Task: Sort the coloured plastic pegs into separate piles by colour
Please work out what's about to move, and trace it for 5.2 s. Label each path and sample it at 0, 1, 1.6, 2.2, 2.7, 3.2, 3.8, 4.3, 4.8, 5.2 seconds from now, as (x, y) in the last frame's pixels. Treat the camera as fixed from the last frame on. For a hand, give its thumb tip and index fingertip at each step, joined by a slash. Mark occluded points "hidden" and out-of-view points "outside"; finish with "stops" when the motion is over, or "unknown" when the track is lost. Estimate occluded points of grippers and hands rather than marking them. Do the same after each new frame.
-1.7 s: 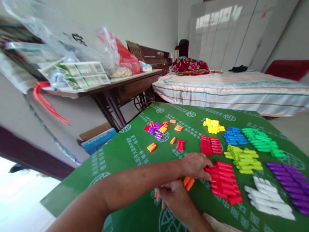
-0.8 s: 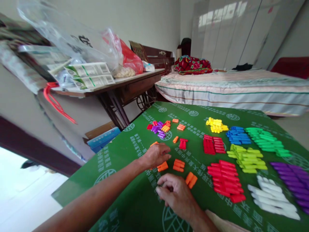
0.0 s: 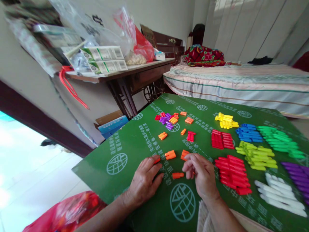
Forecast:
orange peg: (178, 175) (182, 179) (182, 165) (187, 162) (190, 162) (182, 161) stops
orange peg: (156, 158) (156, 164) hidden hidden hidden hidden hidden hidden hidden hidden
orange peg pair: (170, 155) (170, 155) (170, 155) (188, 152) (189, 154) (184, 154) stops
orange peg trio: (185, 155) (185, 155) (185, 155) (192, 151) stops
left hand: (160, 174)/(163, 167) (181, 187)/(185, 184) (168, 170)/(166, 154) (184, 167)/(186, 150) (189, 166)/(192, 149) (179, 173)/(181, 155) (172, 181)/(177, 173) (166, 163)/(170, 165) (194, 136)/(187, 137) (193, 142)/(189, 142)
right hand: (192, 156)/(185, 160) (205, 151)/(199, 153) (195, 154)/(196, 152) (194, 155)/(192, 154) (199, 152)/(196, 152) (202, 153)/(198, 153) (182, 167)/(180, 171) (171, 178)/(173, 183) (172, 176)/(172, 181) (171, 174)/(171, 178)

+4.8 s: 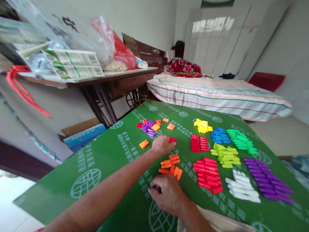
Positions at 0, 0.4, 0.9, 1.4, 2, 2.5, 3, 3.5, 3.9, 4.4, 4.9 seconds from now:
orange peg pair: (144, 144) (144, 144) (144, 144) (144, 144) (144, 144) (144, 144) (144, 145) (148, 145) (150, 145) (150, 142) (150, 142)
red peg cluster: (173, 141) (175, 147) (215, 169) hidden hidden hidden hidden hidden hidden hidden hidden
red peg: (173, 139) (173, 139) (173, 139) (184, 137) (197, 136) (196, 136) hidden hidden hidden hidden hidden
left hand: (175, 144)/(169, 146) (175, 150)/(171, 151) (213, 176)/(211, 171) (180, 140)/(179, 138) (192, 138)/(193, 139) (187, 135)/(187, 136) (139, 144)/(140, 146) (144, 146)/(147, 147) (144, 146)/(147, 147) (140, 126)/(138, 125) (139, 125)/(137, 124)
right hand: (153, 190)/(153, 195) (152, 188)/(152, 192) (154, 185)/(149, 175) (151, 187)/(153, 192) (151, 186)/(152, 192) (151, 186)/(153, 192) (152, 189)/(152, 195) (153, 190)/(151, 196) (152, 191)/(151, 197) (152, 192)/(151, 197) (152, 188)/(152, 194)

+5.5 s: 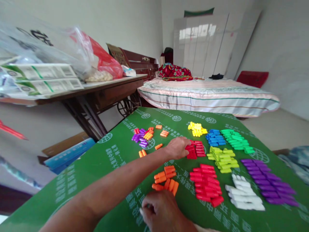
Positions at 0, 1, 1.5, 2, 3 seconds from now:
left hand: (186, 152)/(188, 151) (153, 131)/(153, 131) unknown

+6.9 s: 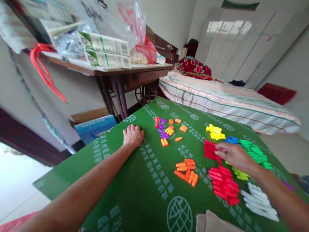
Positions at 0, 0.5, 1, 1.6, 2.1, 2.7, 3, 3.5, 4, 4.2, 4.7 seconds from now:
purple peg cluster: (165, 136) (164, 132) (163, 127) (267, 172) (268, 174) (271, 176) (265, 175) hidden hidden hidden hidden
purple peg cluster: (161, 126) (161, 126) (161, 126) (161, 126) (161, 126) (161, 126) (161, 126) (161, 126) (160, 124) (159, 123) (234, 158)
right hand: (217, 153)/(216, 153) (160, 134)/(159, 132) (167, 134)/(165, 135) (267, 173)/(265, 172) (270, 178)/(269, 176) (280, 182)/(273, 181) (264, 174)/(262, 177) (168, 135)/(167, 135) (157, 125)/(157, 125) (159, 125)/(158, 124) (237, 162)/(229, 158)

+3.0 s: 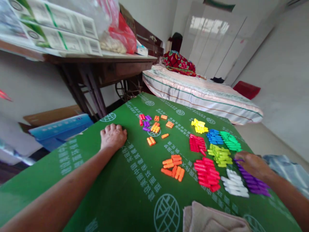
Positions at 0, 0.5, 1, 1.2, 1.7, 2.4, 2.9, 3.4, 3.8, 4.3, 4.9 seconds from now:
purple peg cluster: (146, 124) (146, 124) (144, 123) (143, 123) (215, 150) (246, 165) hidden hidden hidden hidden hidden
purple peg pair: (148, 118) (148, 118) (148, 118) (148, 118) (148, 118) (148, 118) (148, 118) (143, 118) (152, 125) (168, 137) (254, 175)
right hand: (238, 161)/(237, 163) (153, 134)/(152, 134) (140, 125)/(141, 124) (143, 124)/(141, 123) (218, 154)/(211, 151) (256, 171)/(242, 164) (205, 149)/(200, 148) (146, 124)/(145, 122) (143, 121)/(143, 122) (170, 140)/(166, 137) (257, 180)/(246, 168)

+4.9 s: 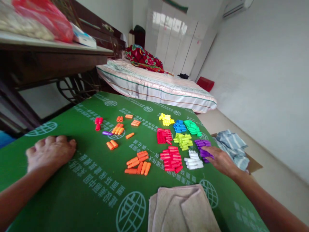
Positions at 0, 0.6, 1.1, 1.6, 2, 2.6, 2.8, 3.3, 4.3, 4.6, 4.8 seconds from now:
purple peg: (107, 133) (107, 133) (107, 133) (107, 133) (107, 133) (127, 138) (134, 140) (203, 148) hidden hidden hidden
left hand: (74, 139)/(63, 140) (76, 139)/(64, 140) (76, 139)/(64, 140) (74, 141)/(64, 143) (69, 146)/(63, 147) (73, 141)/(63, 144) (73, 140)/(63, 143) (74, 140)/(64, 141) (69, 145)/(63, 146) stops
right hand: (208, 156)/(201, 149) (211, 156)/(203, 151) (215, 156)/(209, 150) (169, 152)/(164, 151) (114, 140)/(112, 143) (100, 141)/(95, 141) (136, 141)/(129, 141) (208, 150)/(200, 148) (148, 155)/(144, 156) (113, 201)/(116, 208) (99, 227)/(109, 225)

